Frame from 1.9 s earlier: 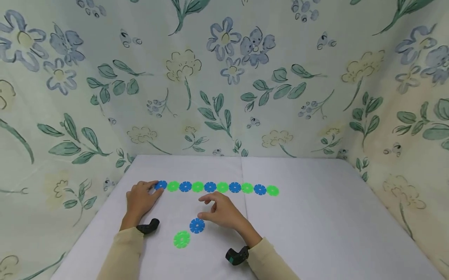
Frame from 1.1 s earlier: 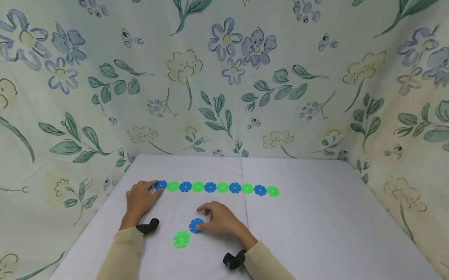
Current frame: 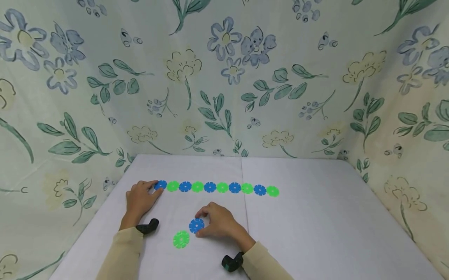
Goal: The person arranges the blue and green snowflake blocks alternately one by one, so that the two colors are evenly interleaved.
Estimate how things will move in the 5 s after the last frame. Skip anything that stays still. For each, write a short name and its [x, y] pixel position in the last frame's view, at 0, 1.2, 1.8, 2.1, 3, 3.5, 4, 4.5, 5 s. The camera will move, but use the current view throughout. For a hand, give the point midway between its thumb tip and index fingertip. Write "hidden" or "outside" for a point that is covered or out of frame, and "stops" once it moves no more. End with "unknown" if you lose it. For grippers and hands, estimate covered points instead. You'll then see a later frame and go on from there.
blue snowflake block: [196, 226] [196, 227] [196, 228] [196, 228] [202, 214] [210, 205] [228, 191] [273, 168] [288, 172]
right hand: [199, 228] [199, 230] [197, 230] [198, 230] [204, 217] [212, 208] [231, 193] [276, 170] [291, 173]

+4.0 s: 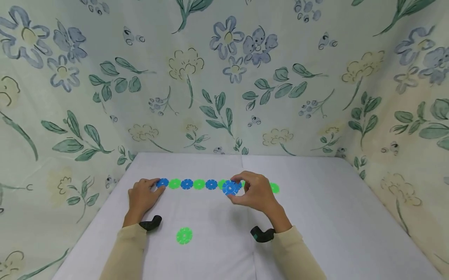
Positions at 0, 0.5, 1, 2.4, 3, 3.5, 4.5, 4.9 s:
blue snowflake block: [231, 187] [274, 166] [288, 170] [286, 183] [287, 186] stops
right hand: [234, 190] [277, 167] [292, 170] [291, 185] [292, 187] stops

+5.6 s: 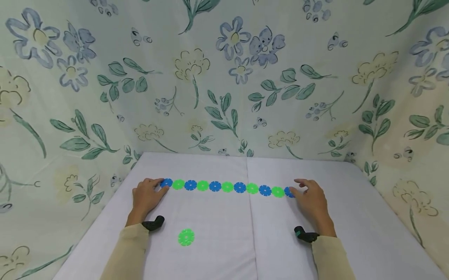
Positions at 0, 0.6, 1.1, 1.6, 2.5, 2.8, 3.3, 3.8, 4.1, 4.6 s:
right hand: [298, 185] [289, 178] [275, 173] [252, 172] [208, 201] [200, 210] [192, 223] [190, 233] [190, 235] [189, 238]

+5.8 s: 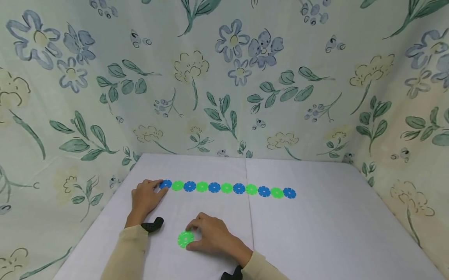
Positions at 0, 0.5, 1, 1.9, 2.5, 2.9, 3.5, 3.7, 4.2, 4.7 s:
green snowflake block: [186, 240] [186, 240] [186, 240] [188, 230] [207, 202] [224, 187] [264, 168] [272, 165] [287, 166] [297, 170]
right hand: [189, 241] [188, 242] [189, 242] [191, 232] [212, 204] [230, 190] [270, 170] [278, 167] [293, 168] [304, 172]

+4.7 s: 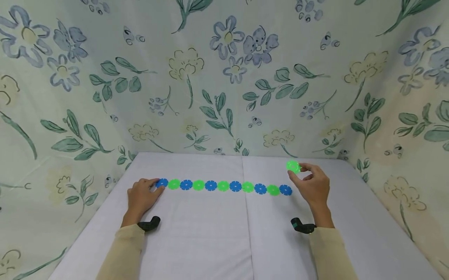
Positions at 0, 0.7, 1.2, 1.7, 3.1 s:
green snowflake block: [293, 167] [298, 178] [299, 185] [299, 189] hidden
right hand: [300, 169] [306, 180] [306, 186] [306, 190] unknown

